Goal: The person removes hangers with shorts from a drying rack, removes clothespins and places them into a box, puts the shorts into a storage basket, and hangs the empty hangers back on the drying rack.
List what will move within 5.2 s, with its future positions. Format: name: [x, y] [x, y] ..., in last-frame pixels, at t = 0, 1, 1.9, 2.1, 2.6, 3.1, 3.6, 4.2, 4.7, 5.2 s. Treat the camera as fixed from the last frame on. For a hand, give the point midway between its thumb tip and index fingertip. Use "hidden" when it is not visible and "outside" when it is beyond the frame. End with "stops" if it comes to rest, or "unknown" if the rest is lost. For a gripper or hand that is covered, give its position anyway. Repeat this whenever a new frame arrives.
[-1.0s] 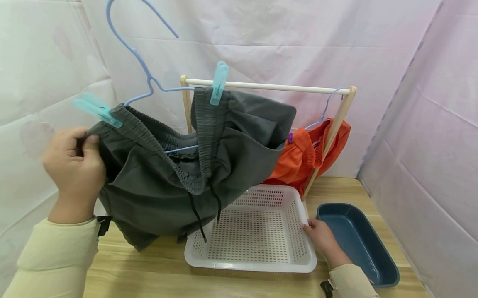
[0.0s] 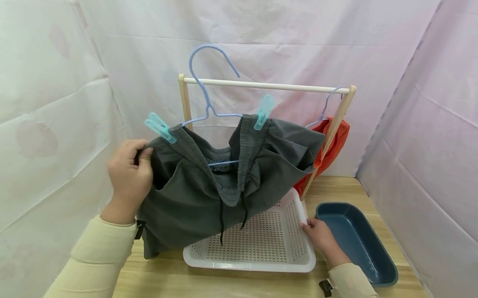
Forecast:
dark gray shorts: [223, 182] [234, 204] [246, 219] [248, 222] [249, 227] [249, 231] stops
light blue hanger: [208, 107] [234, 147] [249, 176] [251, 180] [255, 187] [261, 196] [262, 200] [267, 204] [265, 204] [261, 204]
turquoise clothespin: [264, 113] [278, 152] [286, 180] [287, 184] [288, 192] [292, 202] [293, 206] [296, 210] stops
turquoise clothespin: [161, 128] [190, 160] [210, 186] [212, 188] [217, 196] [223, 202] [225, 204] stops
left hand: [149, 145] [176, 174] [195, 198] [197, 200] [203, 207] [209, 213] [210, 215] stops
right hand: [303, 227] [303, 227] [305, 225] [311, 221] [322, 214] [322, 211] [312, 214] [307, 219] stops

